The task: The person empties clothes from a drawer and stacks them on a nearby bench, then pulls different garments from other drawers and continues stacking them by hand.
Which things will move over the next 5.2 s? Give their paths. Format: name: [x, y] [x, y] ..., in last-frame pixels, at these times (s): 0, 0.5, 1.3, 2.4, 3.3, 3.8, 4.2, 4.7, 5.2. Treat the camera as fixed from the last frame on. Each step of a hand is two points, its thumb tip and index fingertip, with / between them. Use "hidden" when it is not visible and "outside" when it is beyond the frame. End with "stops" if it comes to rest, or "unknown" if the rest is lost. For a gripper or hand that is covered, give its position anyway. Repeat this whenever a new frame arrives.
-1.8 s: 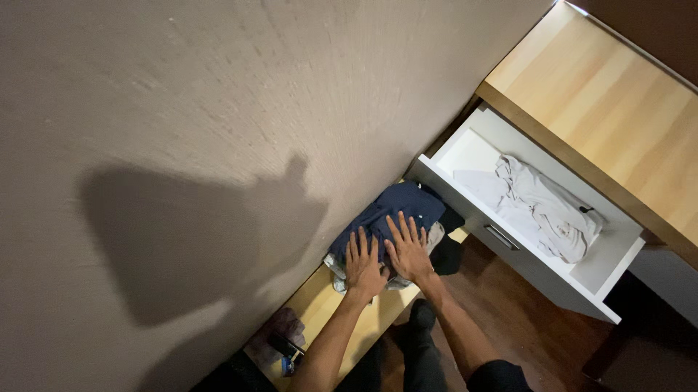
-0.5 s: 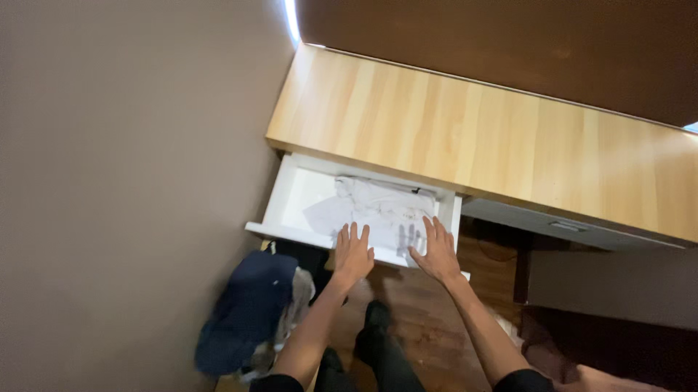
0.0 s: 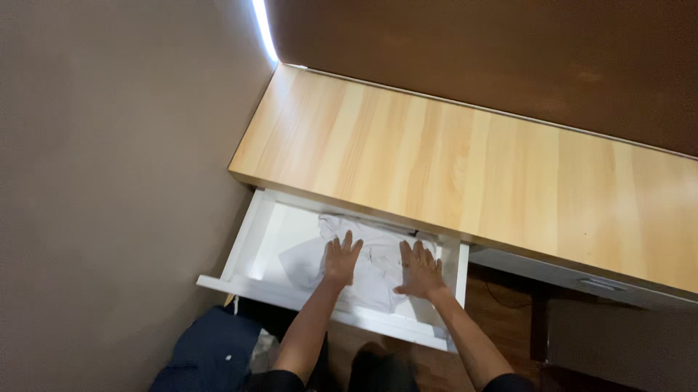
white shirt: [373, 261] [372, 266] [359, 290] [175, 383] [191, 377] outside stops
white drawer with metal handle: [344, 267] [344, 267] [344, 267] [344, 267] [344, 267] [344, 267] [344, 267] [362, 271] [365, 257]
left hand: [347, 281]/[359, 240] [358, 254]/[359, 239] [322, 307]/[329, 275] outside outside outside/[289, 348] [349, 373]/[341, 326] [352, 367]/[346, 313] [357, 335]/[353, 284]
right hand: [396, 294]/[406, 242] [395, 286]/[396, 249] [405, 303]/[394, 269] outside/[152, 372] outside/[193, 357] [339, 385]/[346, 320] outside/[413, 334] [394, 389]/[410, 329] [397, 358]/[414, 300]

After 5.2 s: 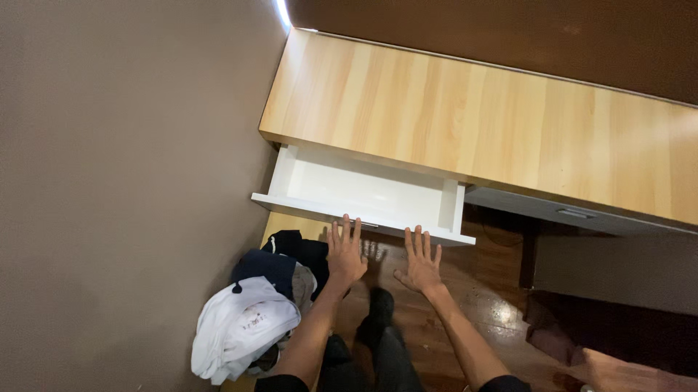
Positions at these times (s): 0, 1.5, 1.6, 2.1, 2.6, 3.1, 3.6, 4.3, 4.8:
white drawer with metal handle: [366, 196] [371, 177] [369, 175] [370, 166] stops
left hand: [362, 258]/[357, 218] [346, 218]/[345, 183] [345, 217]/[344, 181] [349, 196]/[346, 160] [354, 200]/[355, 167] [398, 214]/[410, 182] [485, 247]/[500, 215] [534, 213]/[528, 213] [536, 206]/[536, 210]
right hand: [395, 274]/[408, 229] [385, 234]/[406, 200] [382, 227]/[404, 197] [387, 210]/[407, 176] [391, 211]/[410, 177] [437, 228]/[462, 196] [520, 265]/[560, 242] [613, 231]/[609, 230] [630, 225]/[605, 218]

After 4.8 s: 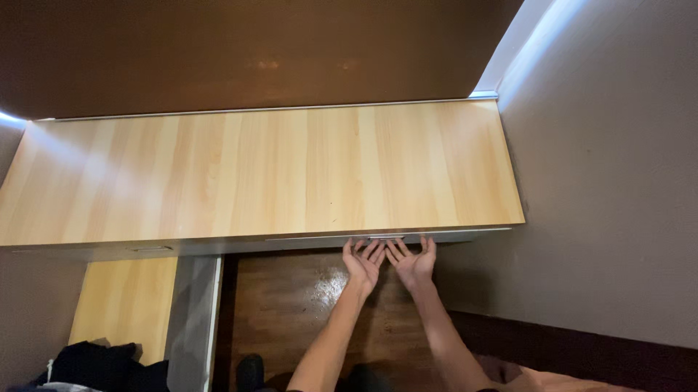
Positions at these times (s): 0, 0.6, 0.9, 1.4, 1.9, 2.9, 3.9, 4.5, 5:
white drawer with metal handle: [385, 236] [386, 235] [385, 236] [384, 236] [386, 238] [385, 262] [384, 285] [388, 279] [388, 279]
left hand: [349, 239]/[363, 240] [351, 234]/[357, 238] [350, 235]/[365, 237] [349, 235]/[366, 239] [349, 241]/[367, 242] [348, 280]/[364, 287] [346, 322]/[363, 331] [360, 343]/[361, 342] [345, 324]/[338, 305]
right hand: [431, 238]/[418, 233] [436, 226]/[419, 234] [436, 227]/[415, 234] [435, 228]/[413, 232] [435, 235]/[412, 237] [433, 285]/[410, 277] [431, 339]/[411, 327] [405, 346]/[421, 333] [368, 315]/[387, 284]

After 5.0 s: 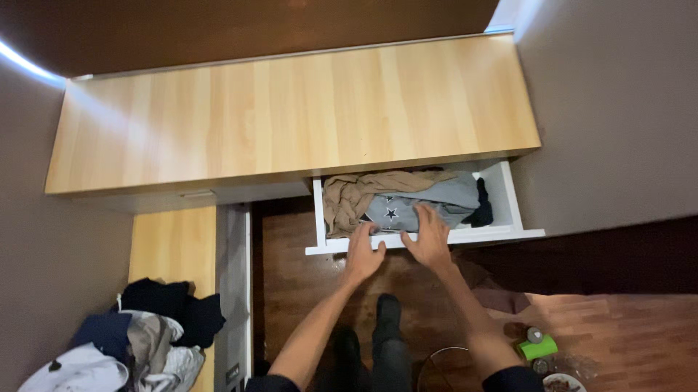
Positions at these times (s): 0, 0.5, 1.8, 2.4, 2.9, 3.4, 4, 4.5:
tan garment: [358, 194] [358, 194] [367, 185] [376, 189] [361, 193] [372, 188] [373, 194] [366, 197]
left hand: [382, 243]/[374, 227] [379, 228]/[373, 197] [355, 219]/[318, 190] [354, 205]/[349, 193] [361, 235]/[359, 216] [341, 221]/[344, 184] [340, 227]/[340, 192] [335, 225]/[336, 204]
right hand: [403, 234]/[418, 205] [396, 224]/[399, 190] [402, 202]/[396, 191] [413, 220]/[402, 210] [369, 214]/[372, 182] [374, 214]/[372, 203] [380, 230]/[382, 206] [384, 231]/[378, 216]

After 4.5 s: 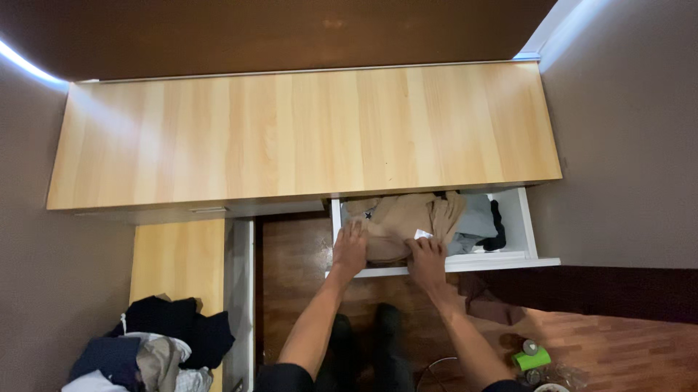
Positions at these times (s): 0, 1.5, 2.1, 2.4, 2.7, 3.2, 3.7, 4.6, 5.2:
tan garment: [399, 224] [388, 227] [391, 229] [392, 227] [388, 238] [357, 275] [298, 302] outside outside
left hand: [362, 248]/[364, 227] [353, 234]/[357, 223] [377, 270]/[366, 229] [364, 268]/[362, 241] [348, 271]/[354, 248] [308, 286]/[319, 251] [249, 316]/[251, 276] outside outside
right hand: [413, 258]/[407, 242] [403, 247]/[412, 222] [398, 260]/[406, 224] [410, 253]/[406, 237] [417, 262]/[409, 243] [415, 278]/[399, 250] [378, 280]/[351, 252] [281, 327]/[235, 325] [183, 371]/[142, 367]

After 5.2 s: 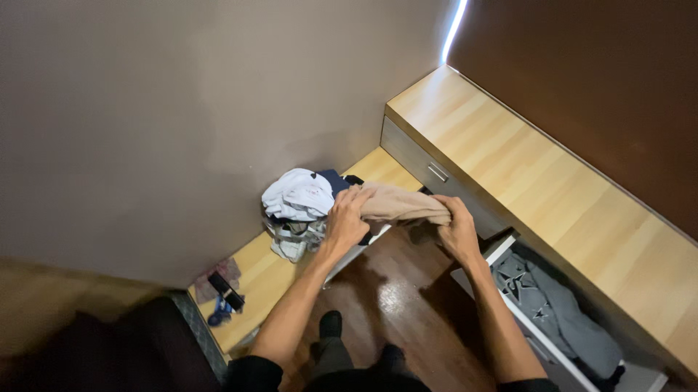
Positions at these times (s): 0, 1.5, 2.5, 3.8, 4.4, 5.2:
tan garment: [400, 205] [300, 188] [305, 209] [279, 205] stops
left hand: [359, 218]/[371, 191] [274, 195]/[267, 167] [294, 217]/[280, 185] [352, 219]/[351, 193] [449, 297]/[461, 270] [502, 335]/[521, 323]
right hand: [437, 218]/[434, 197] [296, 187]/[299, 156] [302, 219]/[302, 181] [387, 234]/[410, 207] [501, 335]/[542, 325] [548, 386]/[584, 385]

